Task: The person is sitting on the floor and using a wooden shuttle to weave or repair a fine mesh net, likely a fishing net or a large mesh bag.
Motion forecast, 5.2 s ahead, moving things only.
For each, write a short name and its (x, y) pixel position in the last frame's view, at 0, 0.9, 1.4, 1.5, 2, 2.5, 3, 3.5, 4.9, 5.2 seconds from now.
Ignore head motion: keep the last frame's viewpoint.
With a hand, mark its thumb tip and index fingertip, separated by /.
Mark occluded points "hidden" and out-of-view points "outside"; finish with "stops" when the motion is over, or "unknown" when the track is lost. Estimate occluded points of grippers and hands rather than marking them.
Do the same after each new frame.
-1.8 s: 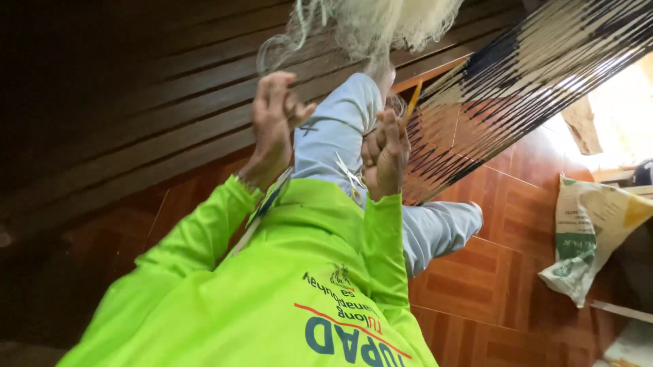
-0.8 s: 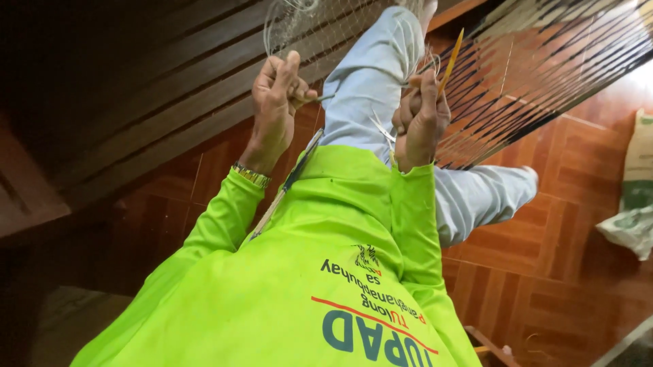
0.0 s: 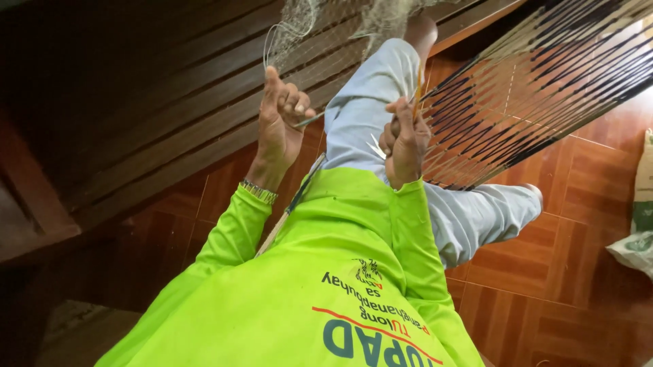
yellow netting shuttle: (417, 94) (413, 99) (414, 96) (410, 100) (409, 97) (406, 100) (403, 102) (402, 103) (392, 111) (441, 98)
white fine mesh net: (332, 36) (330, 36) (332, 36) (333, 36) (343, 28) (337, 37) (346, 29) (335, 42) (328, 42) (328, 43)
thin dark mesh gauge stick: (308, 120) (305, 125) (305, 121) (305, 126) (302, 124) (301, 108) (307, 105) (309, 103) (317, 110) (315, 111)
left hand: (270, 74)/(278, 105) (268, 76)/(285, 109) (275, 73)/(291, 103) (274, 73)/(293, 102) (302, 98)/(286, 104) (287, 80)/(283, 98) (284, 75)/(290, 90) (286, 80)/(299, 95) (284, 90)/(300, 102) (282, 90)/(300, 101)
right hand: (404, 102)/(388, 110) (401, 105)/(385, 112) (401, 103)/(386, 110) (398, 104)/(382, 110) (396, 105)/(382, 113) (394, 106)/(380, 113) (390, 106)/(376, 114) (389, 106)/(376, 113) (394, 117)/(388, 132) (443, 119)/(422, 132)

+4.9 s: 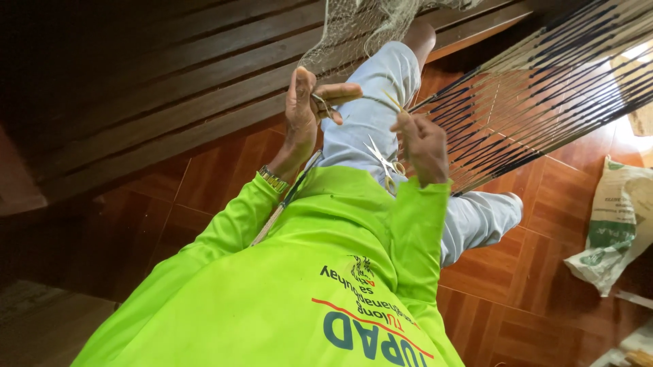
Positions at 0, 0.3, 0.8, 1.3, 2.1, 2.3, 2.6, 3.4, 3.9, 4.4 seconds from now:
yellow netting shuttle: (400, 110) (456, 101) (421, 102) (373, 91) (365, 92) (362, 90) (354, 94) (341, 108) (340, 105) (415, 157)
white fine mesh net: (352, 31) (352, 32) (354, 36) (355, 38) (356, 40) (355, 40) (359, 39) (379, 30) (382, 27) (350, 35)
left hand: (302, 75)/(314, 90) (301, 74)/(314, 88) (304, 74)/(318, 75) (307, 77)/(314, 89) (314, 81)/(319, 93) (314, 81)/(320, 92) (316, 82)/(321, 92) (330, 85)/(332, 99) (330, 89)/(341, 99) (301, 75)/(319, 79)
right hand: (402, 116)/(393, 130) (456, 122)/(432, 133) (433, 120)/(416, 118) (387, 104)/(381, 91) (384, 100)/(375, 93) (382, 97)/(373, 89) (376, 98)/(366, 92) (330, 114)/(356, 84) (335, 108)/(334, 88) (406, 167)/(391, 158)

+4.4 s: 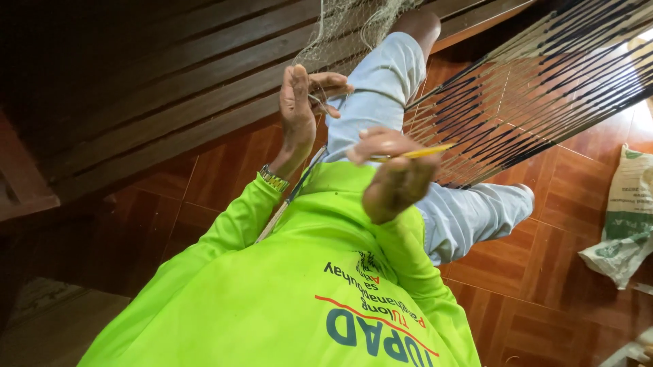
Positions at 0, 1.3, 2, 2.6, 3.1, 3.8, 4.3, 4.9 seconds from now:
yellow netting shuttle: (416, 154) (351, 163) (391, 145) (379, 87) (377, 81) (373, 82) (374, 73) (378, 89)
thin dark mesh gauge stick: (333, 94) (318, 103) (317, 106) (323, 105) (325, 107) stops
left hand: (299, 72)/(318, 76) (302, 70)/(307, 81) (301, 72)/(306, 87) (306, 76)/(311, 90) (310, 76)/(314, 92) stops
right hand: (407, 165)/(392, 155) (362, 172)/(359, 176) (386, 150)/(397, 150) (382, 94)/(393, 95) (385, 83)/(394, 86) (384, 80)/(385, 71) (389, 72)/(388, 66) (388, 96)/(390, 80)

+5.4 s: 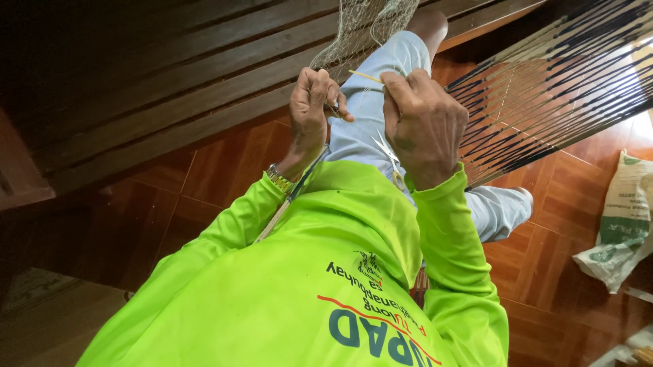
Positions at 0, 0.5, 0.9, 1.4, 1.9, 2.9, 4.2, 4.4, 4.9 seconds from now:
yellow netting shuttle: (375, 80) (362, 87) (355, 90) (330, 107) (407, 153) (360, 147) (403, 166) (408, 156) (451, 146)
white fine mesh net: (365, 26) (363, 29) (367, 28) (379, 18) (356, 21) (352, 25) (339, 25) stops
thin dark mesh gauge stick: (334, 108) (332, 107) (336, 105) (334, 103) (332, 101) (336, 92) hidden hidden (311, 85)
left hand: (323, 76)/(325, 93) (322, 74)/(325, 90) (329, 74)/(331, 90) (338, 84)/(342, 99) (311, 73)/(324, 83) (308, 70)/(324, 76) (299, 61)/(315, 75) (299, 63)/(305, 82) (292, 55)/(312, 75)
right hand: (386, 84)/(386, 77) (372, 90)/(370, 83) (368, 92)/(365, 84) (341, 105)/(338, 91) (390, 156)/(375, 148) (346, 144)/(345, 138) (402, 169)/(377, 165) (402, 161)/(381, 157) (442, 150)/(414, 150)

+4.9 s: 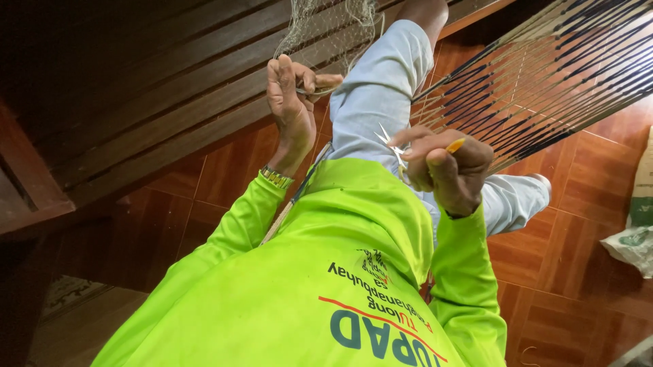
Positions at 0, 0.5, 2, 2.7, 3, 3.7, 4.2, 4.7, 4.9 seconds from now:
yellow netting shuttle: (449, 150) (492, 121) (399, 164) (436, 166) (429, 182) (392, 172) (383, 99) (372, 75) (368, 71)
white fine mesh net: (329, 29) (331, 30) (352, 28) (346, 27) (342, 27) (340, 24) (347, 20) (348, 24) (348, 26)
thin dark mesh gauge stick: (306, 92) (307, 90) hidden (309, 79) (308, 81) (315, 83) (334, 90) (345, 88) (343, 89)
left hand: (284, 63)/(306, 81) (287, 62)/(304, 74) (318, 71)/(314, 74) (329, 82)/(311, 69) (337, 80)/(307, 70) (324, 68)/(307, 68) (324, 71)/(313, 74) (317, 66)/(320, 74) (316, 66)/(320, 74)
right hand: (439, 155)/(412, 155) (478, 130)/(450, 137) (391, 165)/(389, 157) (424, 183)/(388, 180) (418, 195)/(382, 204) (380, 179)/(367, 169) (384, 108)/(391, 95) (386, 88)/(386, 77) (382, 84)/(384, 75)

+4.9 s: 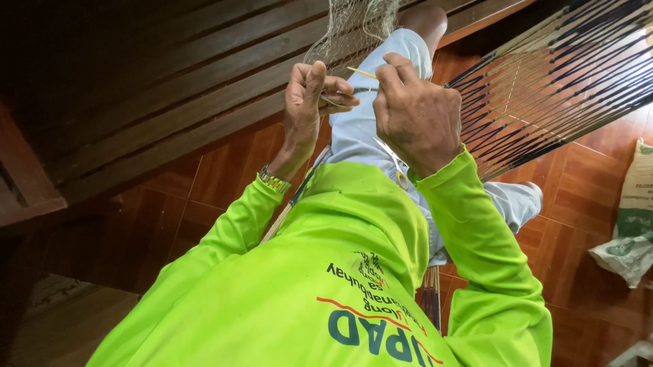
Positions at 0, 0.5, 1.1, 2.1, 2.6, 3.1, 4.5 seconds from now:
yellow netting shuttle: (370, 75) (377, 76) (379, 77) (365, 79) (364, 79) (357, 90) (381, 113)
thin dark mesh gauge stick: (345, 92) (342, 92) (340, 91) (347, 89) (347, 91) (341, 94) (321, 87)
left hand: (319, 69)/(323, 77) (323, 85)/(313, 83) (331, 84)/(318, 83) (330, 81)/(320, 82) (332, 83)/(322, 84) (339, 87)/(330, 87) (320, 71)/(311, 75)
right hand: (383, 89)/(386, 79) (388, 91)/(390, 78) (391, 90)/(396, 83) (380, 83)/(375, 77) (381, 82)/(373, 78) (369, 88)/(370, 85) (379, 122)/(377, 124)

